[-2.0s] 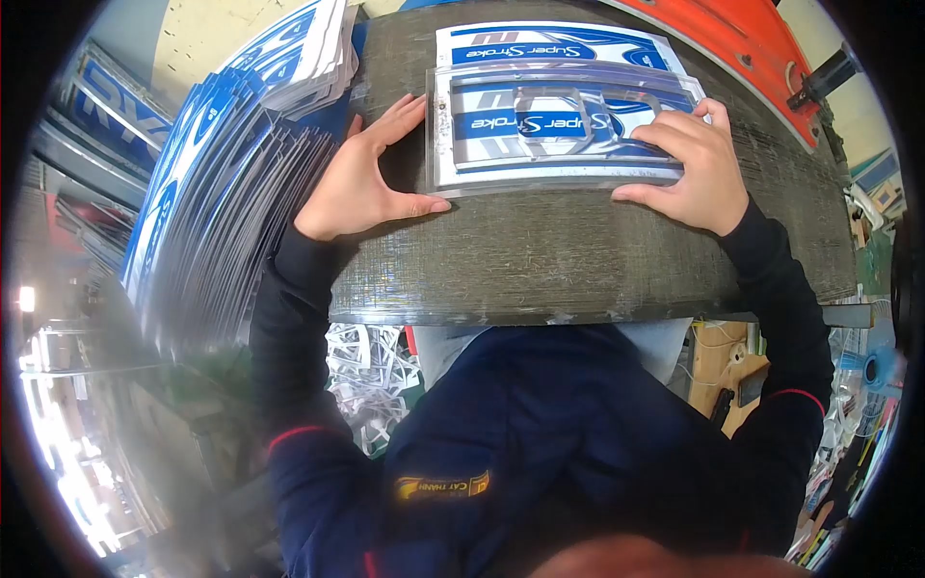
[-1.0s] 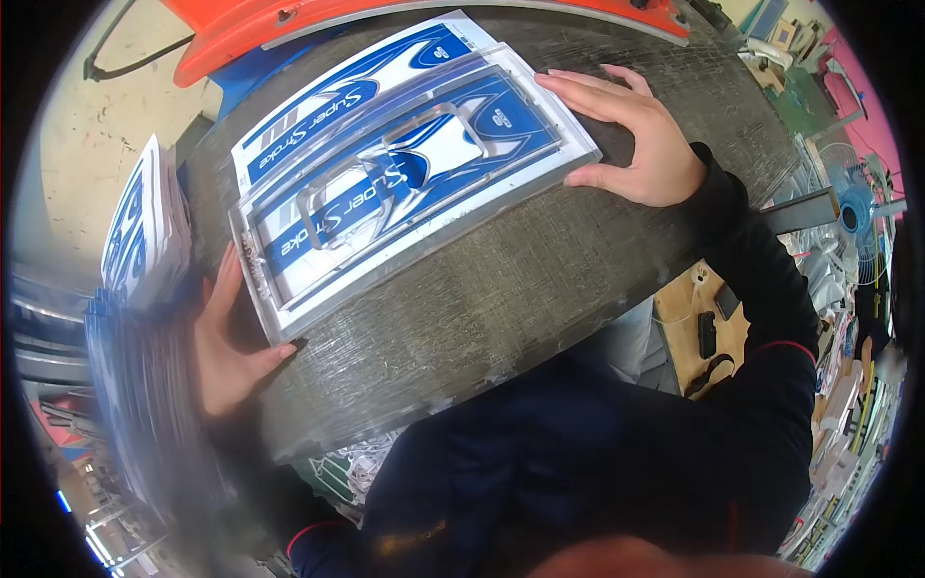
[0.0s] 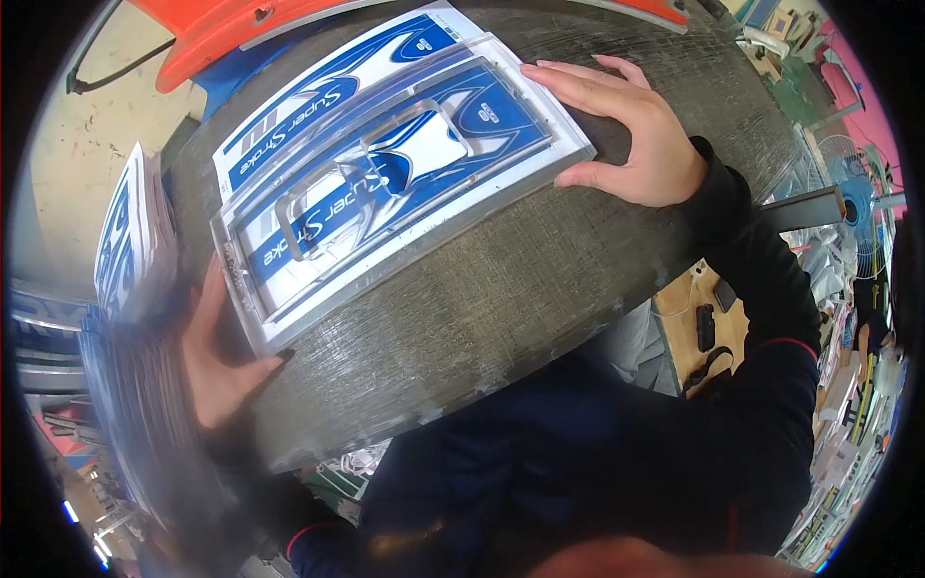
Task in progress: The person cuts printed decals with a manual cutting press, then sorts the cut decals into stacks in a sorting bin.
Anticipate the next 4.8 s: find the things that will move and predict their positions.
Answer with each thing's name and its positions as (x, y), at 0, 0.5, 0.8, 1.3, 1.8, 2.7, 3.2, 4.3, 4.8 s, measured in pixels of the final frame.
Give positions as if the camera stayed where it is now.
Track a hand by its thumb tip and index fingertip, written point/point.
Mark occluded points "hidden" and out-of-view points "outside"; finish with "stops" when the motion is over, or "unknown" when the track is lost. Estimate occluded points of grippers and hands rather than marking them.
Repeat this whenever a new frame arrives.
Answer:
clear acrylic cutting die: (390, 182) (391, 183) (387, 185) (348, 206) (369, 191) (324, 236) stops
orange press swing arm: (275, 17) (275, 17) (275, 17) (275, 17) (275, 17) (275, 17) outside (191, 348) (195, 436)

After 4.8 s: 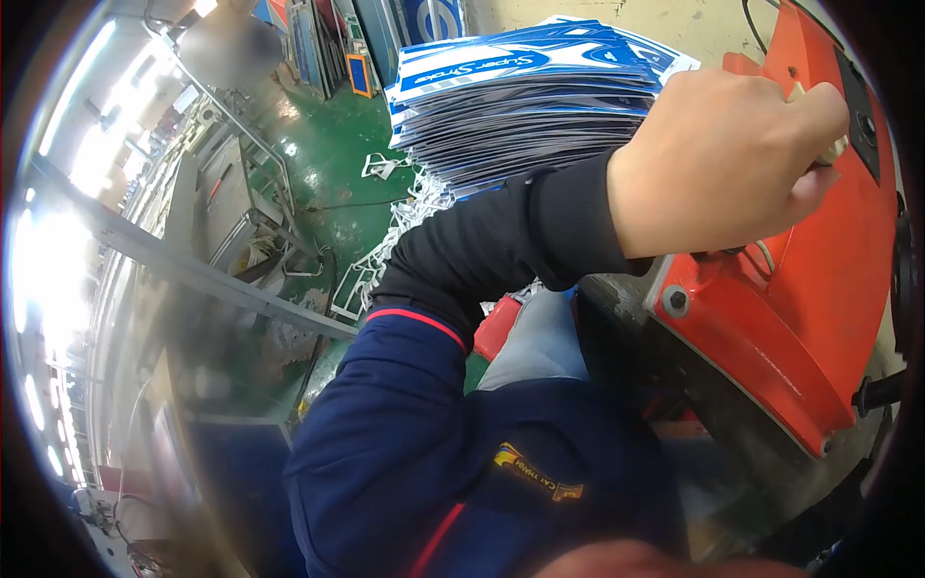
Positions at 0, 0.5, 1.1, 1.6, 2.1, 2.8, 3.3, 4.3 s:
clear acrylic cutting die: (774, 293) (774, 293) (774, 293) (774, 293) (774, 293) (784, 301) (787, 279) (857, 375)
orange press swing arm: (795, 267) (823, 236) (802, 283) (844, 306) (871, 317) (871, 285) stops
left hand: (801, 168)/(797, 144) (806, 157)/(802, 143) (804, 273)/(774, 57) (689, 280)/(710, 177) (676, 286)/(709, 200) (697, 267)/(722, 193) (722, 251)/(742, 195) (757, 281)/(776, 267)

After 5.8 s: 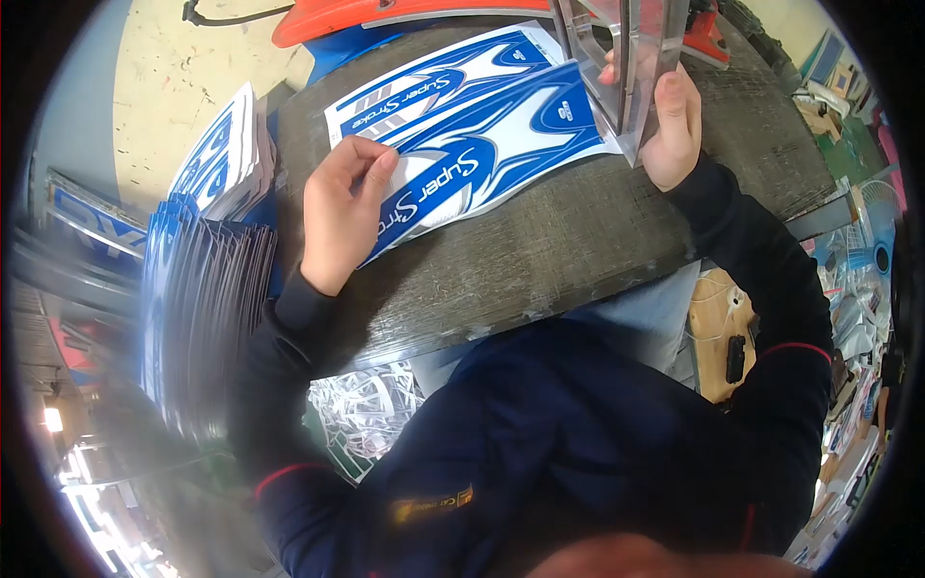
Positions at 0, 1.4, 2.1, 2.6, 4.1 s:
clear acrylic cutting die: (619, 61) outside (571, 10) (449, 119) (476, 142)
printed decal sheet with white border: (460, 104) (464, 111) (496, 172) (499, 193) (499, 193)
blue SuperStroke decal: (474, 162) (161, 255) stops
left hand: (390, 160)/(386, 164) (356, 140)/(347, 103) (378, 212)/(367, 160) (366, 245)/(320, 158) (359, 247)/(330, 168)
right hand: (675, 76)/(607, 47) (658, 81)/(621, 48) (606, 87)/(603, 42) (517, 165)/(515, 101) (613, 154)/(591, 78)

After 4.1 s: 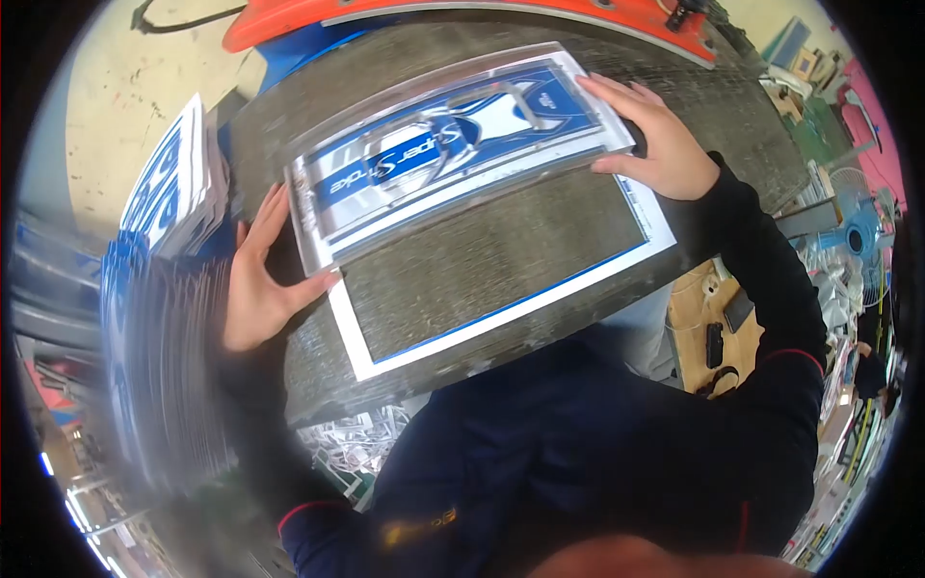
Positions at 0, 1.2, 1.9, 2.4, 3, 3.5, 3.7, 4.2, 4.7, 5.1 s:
clear acrylic cutting die: (455, 152) (473, 144) (485, 131) (484, 129) (479, 130) (437, 144) (428, 149) (426, 149) (448, 150) (428, 146)

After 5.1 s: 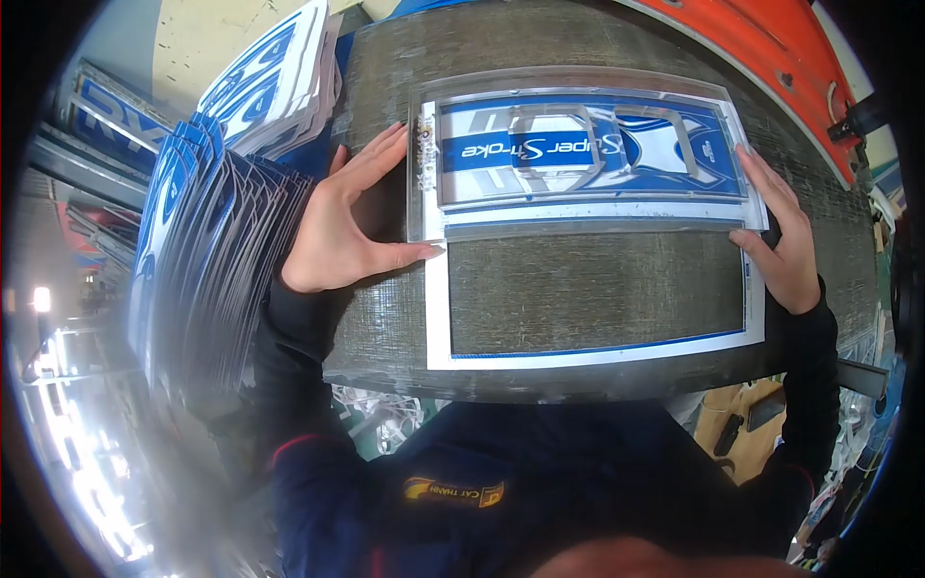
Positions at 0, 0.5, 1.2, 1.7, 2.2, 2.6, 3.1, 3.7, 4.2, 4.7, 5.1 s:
clear acrylic cutting die: (590, 152) (595, 157) (589, 152) (593, 150) (567, 161) (578, 158) stops
orange press swing arm: (773, 58) (773, 58) (773, 58) (773, 58) (773, 58) outside outside (734, 383) (640, 284) (627, 294) (638, 162)
left hand: (428, 256)/(411, 136) (437, 257)/(412, 136) (427, 255)/(408, 138) (425, 250)/(403, 140) (429, 248)/(409, 153) (424, 211)/(419, 147) (429, 172)/(405, 143) unknown

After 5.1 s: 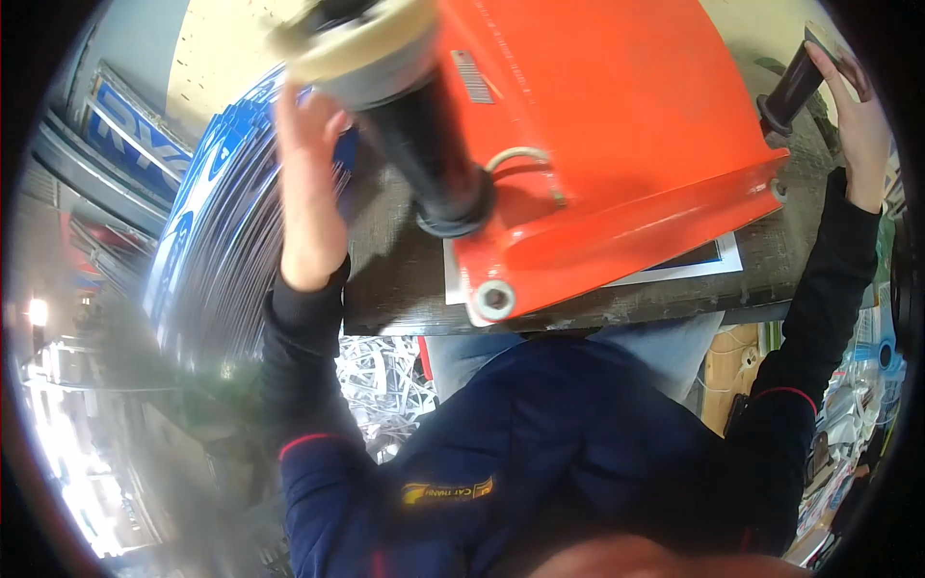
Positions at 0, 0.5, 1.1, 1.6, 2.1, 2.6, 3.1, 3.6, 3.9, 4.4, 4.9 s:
clear acrylic cutting die: (557, 131) (557, 131) (557, 131) (557, 131) (545, 127) (670, 42) (746, 81) (749, 87) (748, 90) (741, 95) (729, 104)
orange press swing arm: (600, 123) (656, 72) (675, 21) (650, 24) stops
blue SuperStroke decal: hidden hidden hidden hidden hidden (574, 134) (574, 134) (578, 134) (580, 133) (602, 133) (598, 136)
left hand: (299, 137)/(300, 62) (466, 206)/(402, 108) (460, 208)/(410, 110) (463, 213)/(414, 112) (468, 220)/(417, 107) (464, 222)/(433, 115) (478, 120)/(466, 82) (482, 122)/(472, 100) (547, 117)/(539, 91) (616, 110)/(614, 107) (560, 129)/(562, 110)

